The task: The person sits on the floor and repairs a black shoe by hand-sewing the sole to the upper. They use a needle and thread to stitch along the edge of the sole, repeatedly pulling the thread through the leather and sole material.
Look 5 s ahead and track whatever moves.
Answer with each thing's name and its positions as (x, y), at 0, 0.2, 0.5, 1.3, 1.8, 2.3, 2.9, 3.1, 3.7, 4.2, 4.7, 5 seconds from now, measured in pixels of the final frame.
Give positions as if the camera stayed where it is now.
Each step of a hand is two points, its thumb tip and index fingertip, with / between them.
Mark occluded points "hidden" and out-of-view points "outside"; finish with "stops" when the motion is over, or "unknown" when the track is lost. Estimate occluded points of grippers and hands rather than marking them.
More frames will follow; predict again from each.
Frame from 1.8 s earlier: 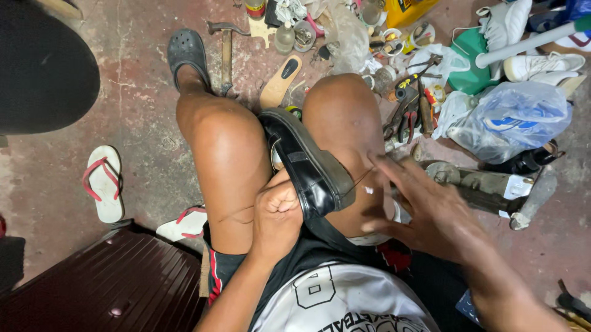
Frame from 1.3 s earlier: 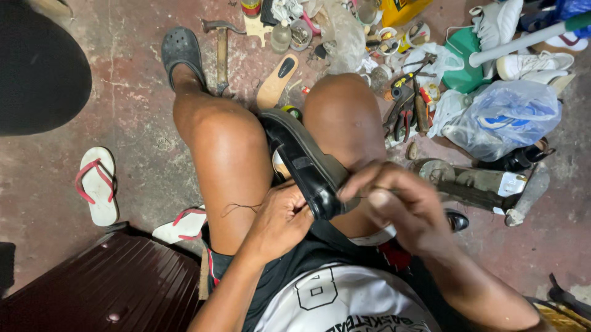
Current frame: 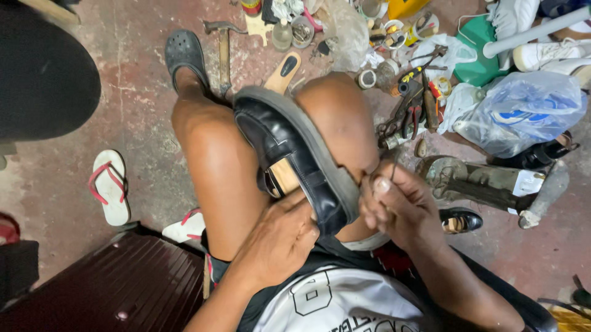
black leather loafer: (297, 159) (299, 159) (284, 147) (296, 156) (294, 157) (287, 151) (299, 155) (294, 158) (284, 175) (290, 175) stops
wooden-handled stitching awl: (380, 196) (366, 187) (351, 178) (394, 207) (360, 225) (370, 221) (383, 215) (382, 214) (339, 213) (356, 211) (361, 219) (364, 224)
black sewing thread: (392, 171) (389, 173) (384, 177) (372, 186) (372, 186) (372, 186) (371, 186) (371, 186) (370, 187) (358, 199) (348, 211) (340, 216)
left hand: (315, 226)/(319, 220) (316, 224)/(325, 216) (314, 212)/(320, 207) (316, 221)/(312, 214) (317, 219)/(317, 212) (327, 212)/(317, 220) (259, 230)/(250, 212) (318, 227)/(312, 226) (297, 221)/(306, 207) (302, 222)/(304, 215) (328, 252)/(313, 225) (315, 228)/(316, 223)
right hand: (381, 182)/(383, 201) (356, 193)/(362, 210) (329, 168)/(343, 179) (394, 213)/(379, 196) (375, 239)/(357, 219) (350, 222)/(351, 217) (366, 213)/(374, 213) (365, 212)/(371, 210) (341, 218)/(350, 213) (353, 220)/(371, 209) (355, 229)/(384, 223) (336, 255)/(349, 230)

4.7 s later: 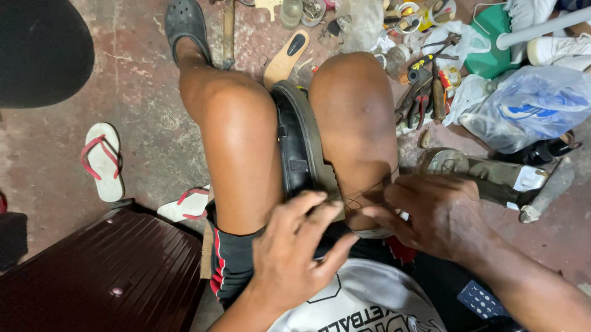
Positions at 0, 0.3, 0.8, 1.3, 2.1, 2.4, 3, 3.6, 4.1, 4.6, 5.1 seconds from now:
black leather loafer: (301, 150) (306, 149) (300, 151) (303, 153) (310, 158) (310, 151) (306, 154) (321, 160) (304, 159) (305, 156) (306, 153)
wooden-handled stitching awl: (377, 204) (381, 209) (388, 219) (384, 213) (380, 205) (378, 205) (374, 205) (384, 205) (385, 202) (386, 198) (387, 194)
black sewing thread: (362, 196) (357, 200) (339, 225) (349, 234) (394, 158) (395, 155) (225, 218) (244, 210) (242, 210) stops
left hand: (345, 236)/(332, 207) (330, 211)/(332, 206) (343, 235)/(329, 172) (357, 241)/(312, 160) (324, 213)/(326, 193) (326, 208)/(307, 218) (301, 217)/(300, 190) (318, 209)/(312, 213) (318, 211)/(336, 201) (356, 157)/(365, 145) (316, 198)/(316, 189)
right hand: (369, 214)/(400, 209) (350, 240)/(365, 215) (366, 233)/(367, 222) (578, 65)/(578, 48) (350, 229)/(354, 181) (345, 216)/(353, 175) (340, 222)/(351, 184) (362, 227)/(372, 180) (333, 210)/(332, 205) (342, 164)/(344, 176) (402, 174)/(365, 179)

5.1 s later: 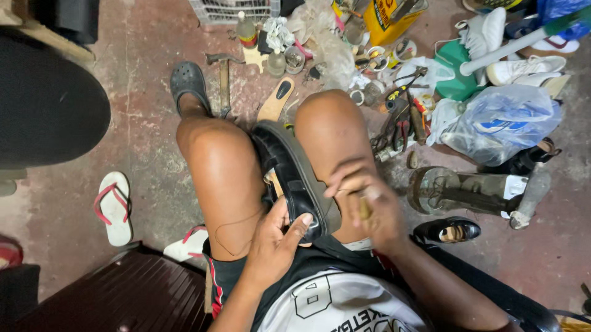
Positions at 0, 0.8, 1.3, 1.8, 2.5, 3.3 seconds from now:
black leather loafer: (294, 181) (286, 168) (285, 168) (288, 172) (287, 174) (281, 180)
wooden-handled stitching awl: (364, 207) (335, 226) (345, 221) (355, 216) (358, 213) (333, 219)
black sewing thread: (235, 232) (351, 186) (351, 186) (286, 231) (288, 226) (355, 182)
left hand: (306, 220)/(307, 213) (306, 228)/(297, 225) (315, 225)/(296, 234) (222, 239)/(222, 243) (246, 222)/(259, 237) (299, 232)/(299, 228)
right hand: (371, 188)/(344, 197) (355, 235)/(337, 220) (346, 241)/(335, 216) (346, 217)/(351, 212) (346, 218)/(351, 212) (344, 223)/(341, 218)

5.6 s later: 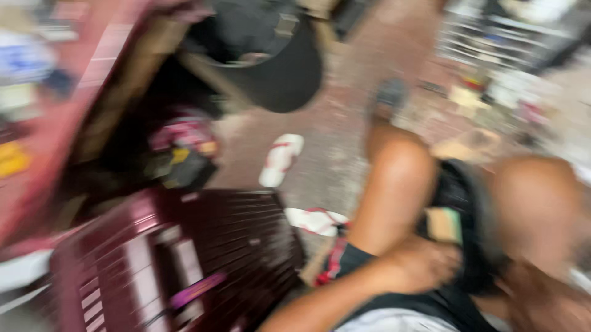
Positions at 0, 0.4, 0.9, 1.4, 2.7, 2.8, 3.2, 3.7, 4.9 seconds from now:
black leather loafer: (457, 221) (467, 238) (475, 220) (477, 228) (476, 230) (475, 229) (479, 231) (480, 224) (483, 240)
wooden-handled stitching awl: hidden (546, 302) (532, 305) (518, 308) hidden hidden outside (542, 323) (539, 320)
black sewing thread: hidden (524, 295) (510, 296) (473, 295) outside (533, 276) (510, 308) (570, 292) (389, 244)
left hand: (453, 265)/(451, 267) (444, 274)/(456, 273) (497, 303)/(497, 285) (453, 279)/(461, 260) outside/(482, 242) outside/(480, 240) (433, 265)/(443, 245) (489, 288)/(482, 281) (464, 290)/(447, 287)
right hand: (496, 291)/(518, 278) (517, 308)/(575, 325) (523, 313)/(569, 331) (494, 317)/(514, 299) outside outside outside/(539, 303) (490, 311)/(520, 284) outside/(539, 293)

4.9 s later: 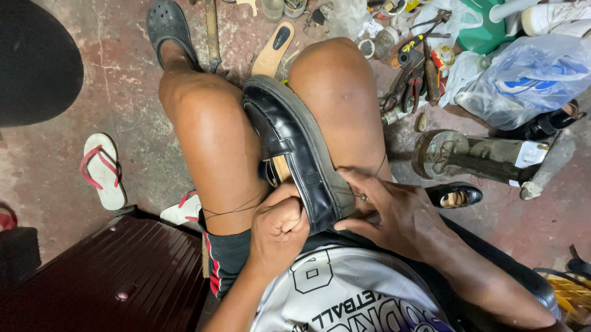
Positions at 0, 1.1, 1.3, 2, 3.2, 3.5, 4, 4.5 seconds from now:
black leather loafer: (295, 155) (288, 150) (295, 156) (291, 152) (336, 154) (372, 153) (327, 155) (288, 156)
wooden-handled stitching awl: (362, 196) (400, 185) (408, 183) (341, 206) hidden hidden hidden (375, 192)
black sewing thread: (233, 208) (229, 211) (234, 214) (370, 203) (370, 203) (370, 203) (370, 203) (297, 215)
left hand: (308, 208)/(293, 217) (306, 216)/(305, 212) (291, 214)/(306, 190) (313, 217)/(317, 200) (255, 252)/(242, 241) (311, 245)/(300, 232) (357, 236)/(342, 210) (262, 210)/(275, 217)
right hand: (346, 227)/(353, 174) (323, 171)/(332, 180) (408, 164)/(388, 166) (365, 220)/(347, 200) (405, 193)/(407, 188) (436, 185)/(428, 185) (402, 189)/(406, 187) (356, 196)/(362, 193)

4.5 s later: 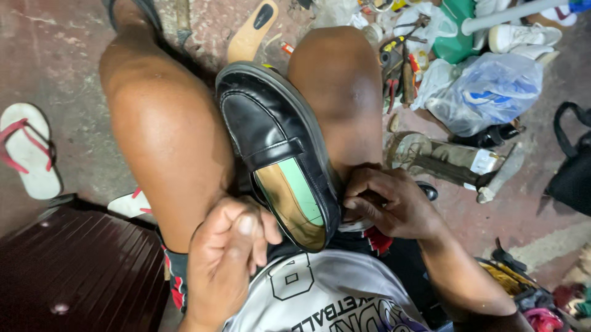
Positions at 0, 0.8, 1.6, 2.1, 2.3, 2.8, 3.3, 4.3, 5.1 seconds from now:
black leather loafer: (277, 155) (266, 151) (277, 154) (279, 143) (280, 152) (276, 146) (275, 146) (276, 150) (281, 145)
wooden-handled stitching awl: (368, 199) (323, 205) (335, 222) (342, 232) (345, 236) (356, 225) (348, 223) (334, 220) (350, 207)
black sewing thread: (291, 224) hidden (335, 206) (332, 222) (331, 229) (306, 233) (343, 175) (361, 181) (222, 220)
left hand: (252, 218)/(266, 226) (288, 214)/(291, 202) (284, 232)/(274, 213) (306, 225)/(303, 224) (285, 225)/(279, 227) (322, 246)/(307, 184) (335, 249)/(294, 173) (276, 218)/(272, 225) (123, 235)/(101, 261)
right hand: (347, 202)/(353, 199) (328, 208)/(332, 201) (350, 210)/(374, 201) (325, 250)/(334, 211) (335, 242)/(343, 222) (329, 243)/(332, 232) (500, 90)/(495, 84) (299, 236)/(314, 196) (317, 223)/(337, 185)

